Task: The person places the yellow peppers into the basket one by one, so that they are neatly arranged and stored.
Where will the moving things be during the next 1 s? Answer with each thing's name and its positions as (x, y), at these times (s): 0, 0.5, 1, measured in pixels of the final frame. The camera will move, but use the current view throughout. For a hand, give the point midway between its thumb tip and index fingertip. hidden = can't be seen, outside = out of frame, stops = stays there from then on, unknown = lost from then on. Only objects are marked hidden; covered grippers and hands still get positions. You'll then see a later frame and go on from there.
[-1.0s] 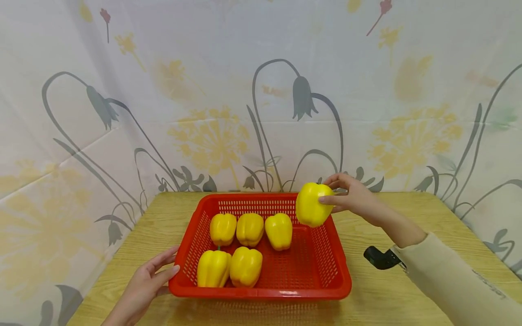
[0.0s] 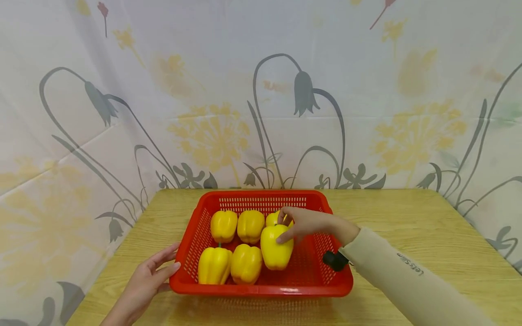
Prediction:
yellow bell pepper: (277, 247) (280, 265) hidden
right hand: (282, 232) (283, 251) unknown

